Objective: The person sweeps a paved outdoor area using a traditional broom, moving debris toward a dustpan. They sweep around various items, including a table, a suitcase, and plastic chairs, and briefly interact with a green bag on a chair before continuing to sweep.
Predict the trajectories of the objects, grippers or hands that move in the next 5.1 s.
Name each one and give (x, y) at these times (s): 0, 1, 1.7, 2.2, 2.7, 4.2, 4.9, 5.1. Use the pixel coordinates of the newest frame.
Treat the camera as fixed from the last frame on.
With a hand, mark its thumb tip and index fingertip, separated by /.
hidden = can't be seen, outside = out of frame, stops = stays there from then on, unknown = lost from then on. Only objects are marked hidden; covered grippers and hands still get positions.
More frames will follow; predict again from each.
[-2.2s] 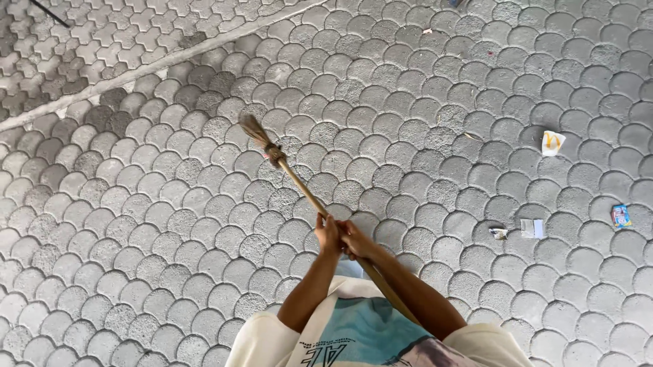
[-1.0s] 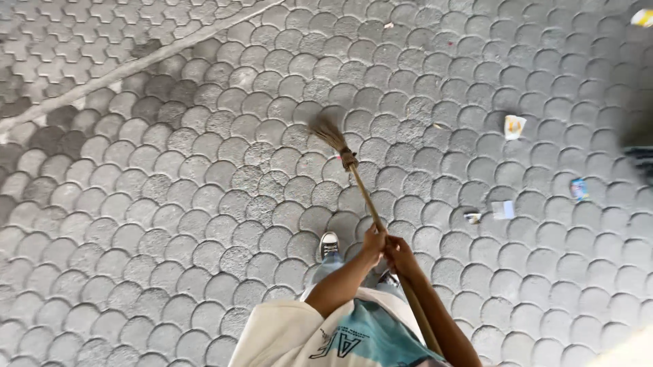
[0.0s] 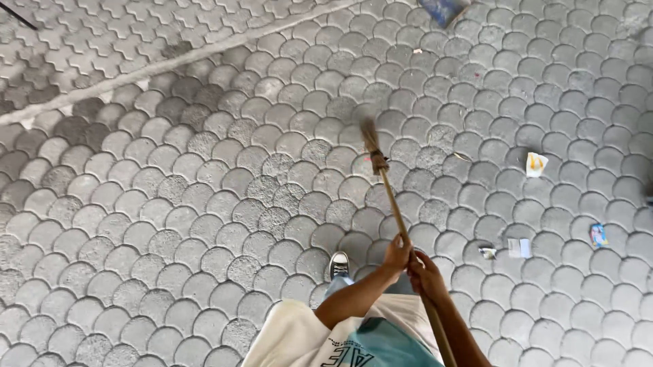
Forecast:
long-handled stick broom: (398, 216) (463, 185) (462, 194) (386, 166) (429, 151) (458, 130) (476, 134) (468, 125)
left hand: (412, 238)/(405, 231) (480, 211)/(475, 212) (472, 221)/(469, 219) (400, 182)/(389, 180) (443, 176)/(428, 176) (462, 142)/(456, 147) (481, 155)/(477, 156) (477, 146)/(471, 146)
right hand: (413, 260)/(415, 249) (483, 232)/(480, 219) (490, 230)/(489, 219) (415, 201)/(411, 190) (449, 185)/(451, 176) (472, 154)/(474, 149) (498, 159)/(498, 154) (497, 154)/(494, 147)

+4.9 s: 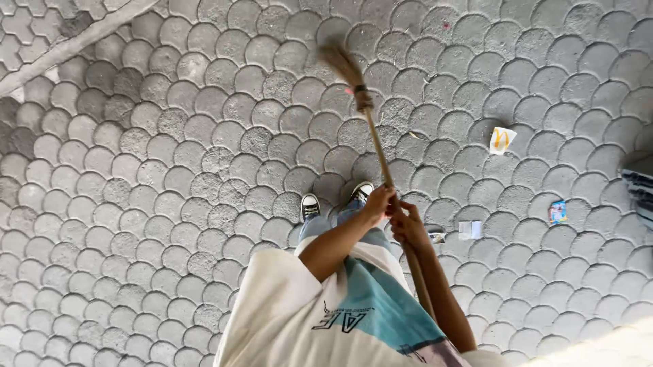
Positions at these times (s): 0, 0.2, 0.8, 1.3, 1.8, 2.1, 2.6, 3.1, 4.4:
long-handled stick broom: (385, 168) (368, 166) (403, 168) (388, 154) (353, 133) (283, 137) (371, 107) (288, 98) (394, 51)
left hand: (393, 187)/(392, 185) (381, 186)/(379, 182) (416, 191)/(410, 183) (398, 179)/(395, 177) (366, 157)/(366, 159) (297, 147)/(302, 152) (384, 128)/(381, 125) (303, 119)/(305, 121) (408, 81)/(404, 85)
right hand: (393, 212)/(399, 200) (384, 216)/(387, 201) (412, 220)/(417, 206) (403, 205)/(404, 192) (373, 190)/(376, 173) (312, 174)/(312, 159) (369, 150)/(378, 138) (302, 132)/(306, 124) (405, 102)/(411, 89)

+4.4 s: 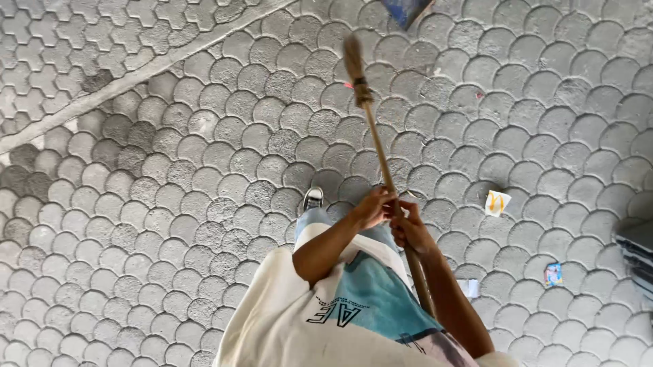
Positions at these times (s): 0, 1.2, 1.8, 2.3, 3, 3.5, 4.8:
long-handled stick broom: (384, 165) (253, 122) (276, 115) (336, 116) (358, 112) (333, 117) (344, 165)
left hand: (397, 191)/(394, 189) (269, 139)/(270, 140) (296, 145)/(299, 145) (352, 140)/(350, 138) (377, 134)/(370, 129) (349, 157)/(348, 159) (359, 192)/(357, 191)
right hand: (393, 218)/(399, 204) (269, 157)/(275, 144) (289, 161)/(293, 147) (342, 153)/(347, 142) (361, 141)/(367, 130) (338, 159)/(344, 149) (350, 207)/(355, 196)

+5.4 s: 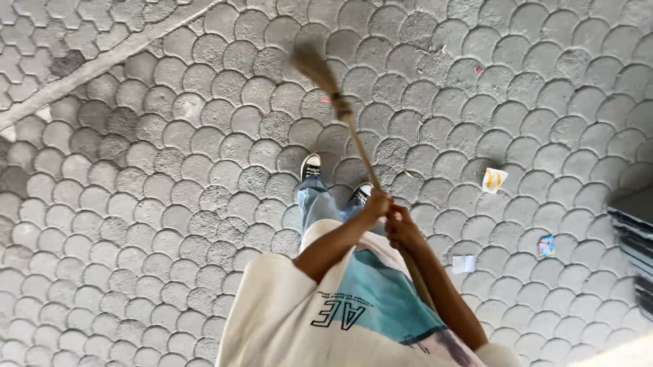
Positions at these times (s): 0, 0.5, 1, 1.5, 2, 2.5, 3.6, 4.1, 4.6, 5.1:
long-handled stick broom: (370, 170) (339, 160) (373, 137) (311, 104) (253, 66) (322, 55) outside outside outside outside
left hand: (386, 192)/(381, 192) (356, 174)/(353, 174) (391, 171)/(386, 168) (323, 123)/(327, 123) (260, 80)/(269, 83) (331, 75)/(327, 72) (296, 14)/(291, 16) (371, 24)/(370, 24) outside outside/(306, 2)
right hand: (387, 222)/(389, 206) (364, 205)/(362, 188) (391, 201)/(393, 186) (327, 144)/(328, 133) (279, 114)/(282, 99) (329, 99)/(335, 85) (302, 20)/(304, 5) (369, 34)/(376, 21) (263, 12)/outside (297, 2)/outside

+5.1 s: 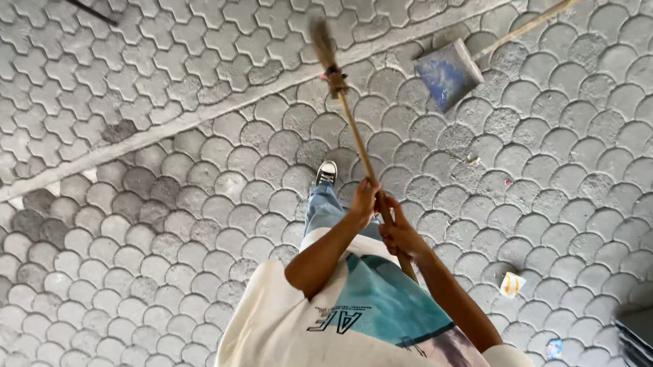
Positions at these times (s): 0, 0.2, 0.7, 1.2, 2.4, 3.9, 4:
long-handled stick broom: (364, 155) (315, 143) (382, 148) (303, 107) (390, 116) (338, 84) (384, 100)
left hand: (376, 182)/(374, 181) (332, 162)/(331, 158) (396, 171)/(392, 166) (312, 113)/(315, 112) (403, 139)/(402, 139) (345, 100)/(339, 96) (382, 109)/(379, 106)
right hand: (379, 226)/(383, 197) (343, 200)/(342, 175) (382, 206)/(391, 183) (330, 148)/(328, 120) (403, 172)/(406, 158) (366, 139)/(367, 122) (402, 147)/(404, 131)

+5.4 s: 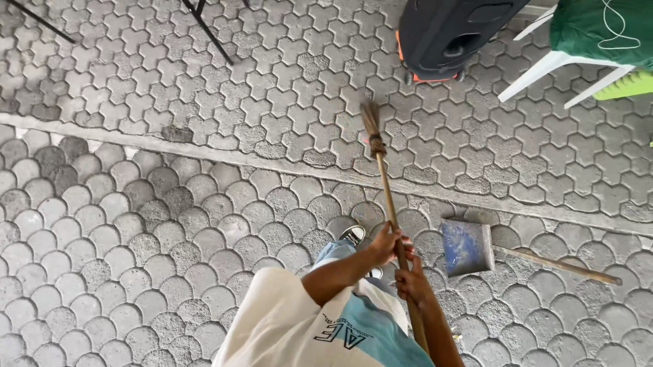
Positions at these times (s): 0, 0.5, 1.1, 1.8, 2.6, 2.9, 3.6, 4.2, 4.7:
long-handled stick broom: (392, 212) (333, 212) (392, 305) (410, 313) (399, 276) (357, 222) (418, 222) (449, 233) (405, 205)
left hand: (400, 232)/(395, 222) (347, 224)/(344, 214) (404, 321)/(400, 310) (425, 328)/(413, 306) (408, 300)/(407, 296) (367, 243)/(364, 228) (429, 263)/(422, 248) (448, 253)/(442, 246) (411, 216)/(410, 208)
right hand: (398, 276)/(402, 258) (357, 268)/(356, 253) (408, 363)/(403, 343) outside/(421, 365) (404, 335)/(402, 321) (369, 272)/(368, 258) (419, 289)/(423, 271) (454, 288)/(455, 276) (413, 251)/(418, 236)

